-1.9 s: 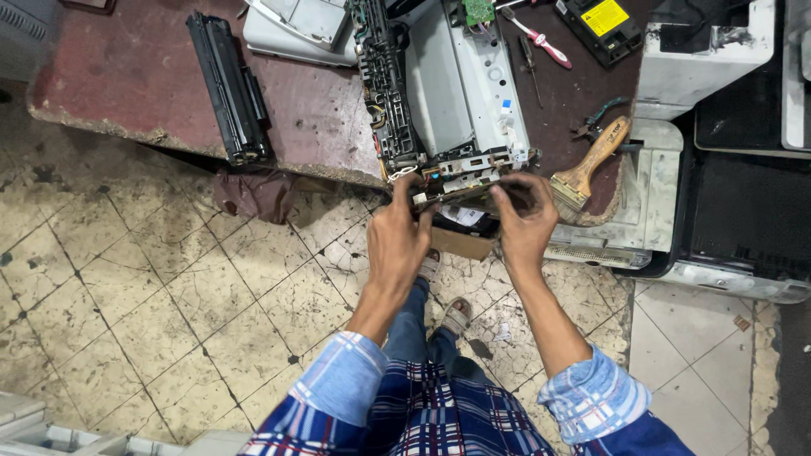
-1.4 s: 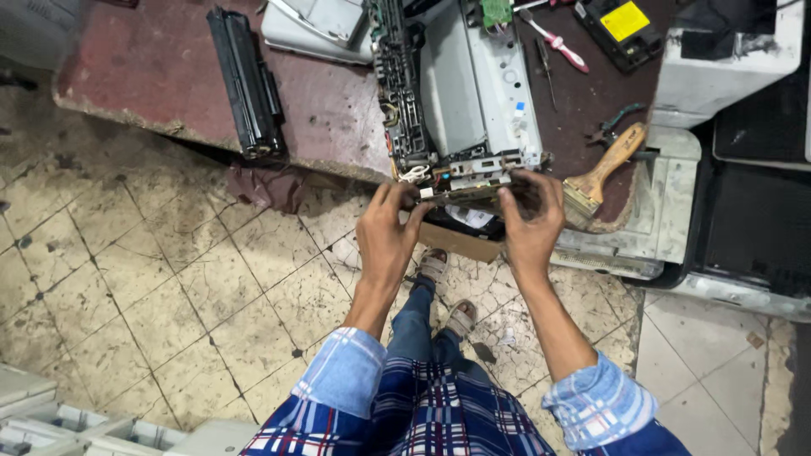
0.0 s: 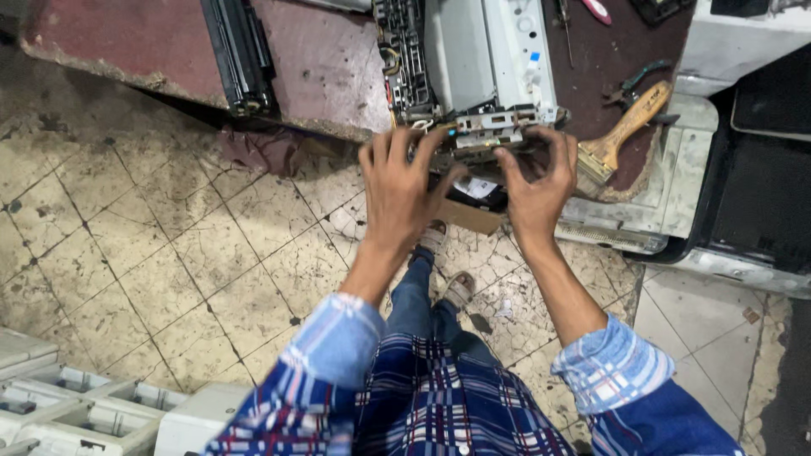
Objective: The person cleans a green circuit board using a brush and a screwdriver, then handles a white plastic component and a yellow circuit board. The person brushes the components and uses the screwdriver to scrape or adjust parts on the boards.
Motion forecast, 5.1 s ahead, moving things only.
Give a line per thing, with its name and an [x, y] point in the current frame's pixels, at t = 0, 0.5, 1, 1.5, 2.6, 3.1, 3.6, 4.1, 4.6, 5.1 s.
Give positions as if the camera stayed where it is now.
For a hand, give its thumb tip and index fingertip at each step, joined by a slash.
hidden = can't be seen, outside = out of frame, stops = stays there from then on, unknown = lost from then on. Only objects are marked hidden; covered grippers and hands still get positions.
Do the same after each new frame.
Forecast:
long screwdriver with dark handle: hidden hidden hidden hidden hidden [542, 13] [542, 13] [556, 43] [565, 62] [686, 155]
yellow circuit board with white connector: [475, 152] [481, 154] [480, 154] [490, 157] [499, 163] [479, 160] stops
left hand: [463, 179]/[439, 137] [445, 174]/[440, 144] [441, 165]/[443, 149] [437, 165]/[475, 101] [479, 184]/[493, 115] [527, 231]/[529, 212] [554, 157]/[575, 165] [563, 200]/[566, 212] [537, 199]/[541, 203] [500, 192]/[511, 194]
right hand: [495, 154]/[526, 136] [496, 154]/[526, 138] [498, 153]/[524, 140] [504, 163]/[527, 139] [517, 172]/[535, 162] [561, 146]/[568, 124] [564, 166]/[574, 147] [554, 67]/[571, 44] [562, 49]/[578, 54] [691, 165]/[711, 152]

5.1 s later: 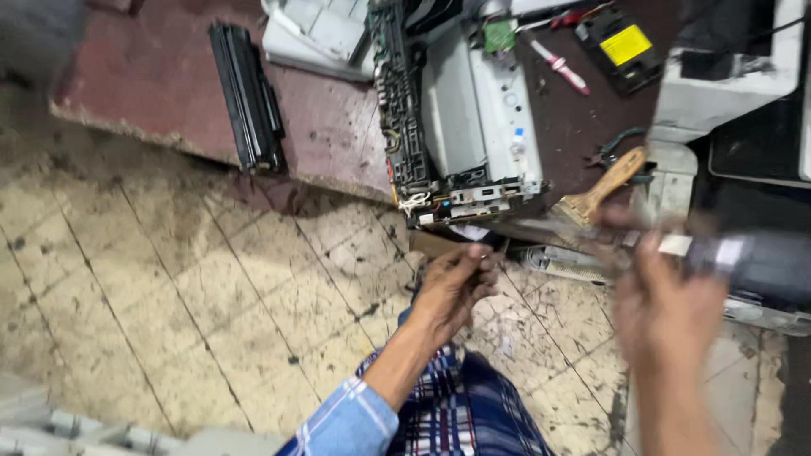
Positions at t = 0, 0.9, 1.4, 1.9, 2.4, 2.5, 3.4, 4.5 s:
long screwdriver with dark handle: [634, 241] [552, 414] [532, 368] [545, 317] [533, 304] [535, 305] [541, 307] [545, 300]
left hand: [481, 248]/[492, 248] [464, 284]/[480, 286] [504, 248]/[520, 243] [501, 214]/[516, 206] [503, 219]/[523, 214] [511, 237]/[536, 232] [517, 250]/[542, 240] [533, 249]/[551, 243]
right hand: [646, 238]/[662, 227] [526, 383]/[536, 373] [528, 397]/[538, 368] [529, 346]/[552, 314] [530, 330]/[539, 308] [551, 318]/[517, 314] [555, 330]/[520, 328] [574, 329]/[531, 316]

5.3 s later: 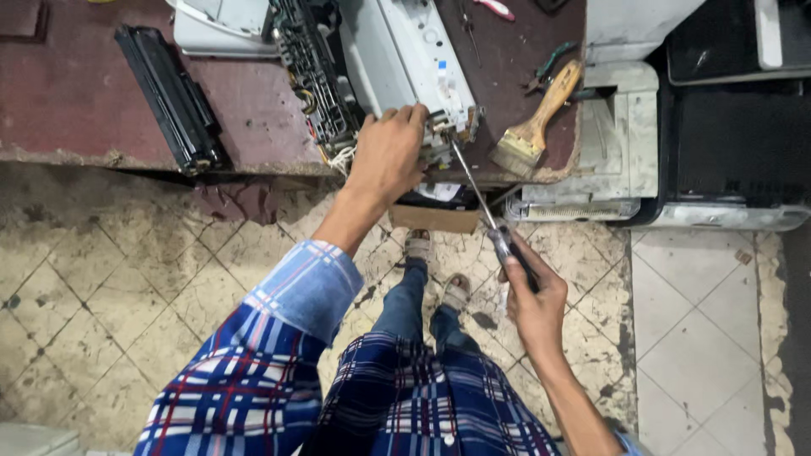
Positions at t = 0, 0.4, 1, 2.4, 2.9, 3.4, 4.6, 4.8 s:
long screwdriver with dark handle: [494, 229] [493, 233] [509, 116] [495, 125] [490, 109] [498, 229] [518, 279] [576, 264]
left hand: [416, 168]/[420, 122] [411, 165]/[411, 107] [382, 199]/[370, 116] [381, 210]/[350, 193] [472, 195]/[478, 172] [423, 156]/[436, 142] [469, 160]/[461, 150] [500, 160]/[496, 142]
right hand: [511, 263]/[515, 240] [527, 263]/[504, 261] [512, 166]/[522, 128] [383, 189]/[376, 128] [481, 156]/[505, 100] [497, 276]/[512, 233] [503, 307]/[531, 279] [559, 286]/[584, 258]

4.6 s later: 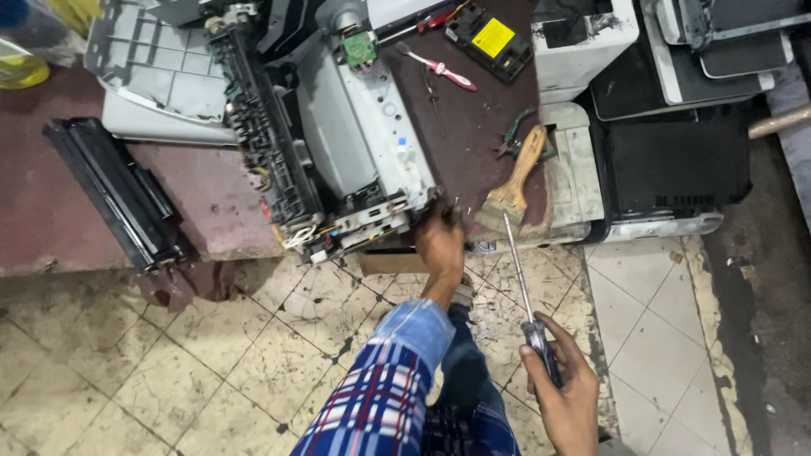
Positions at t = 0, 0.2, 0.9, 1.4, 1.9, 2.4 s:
long screwdriver with dark handle: [531, 322] [581, 303] [609, 237] [616, 237] [621, 244] [623, 247]
wooden-handled paintbrush: [516, 181] [527, 185] [555, 161] stops
green-handled pliers: [512, 136] [512, 136] [476, 130] [467, 128] stops
left hand: [459, 208]/[449, 198] [494, 209]/[487, 193] [457, 151]/[462, 128] [492, 169]/[489, 155] [484, 157]/[488, 148] [489, 148]/[489, 146]
right hand: [524, 353]/[542, 320] [573, 327]/[586, 296] [609, 260]/[612, 235] [614, 259]/[621, 236] [618, 265]/[624, 242] [621, 270]/[628, 246]

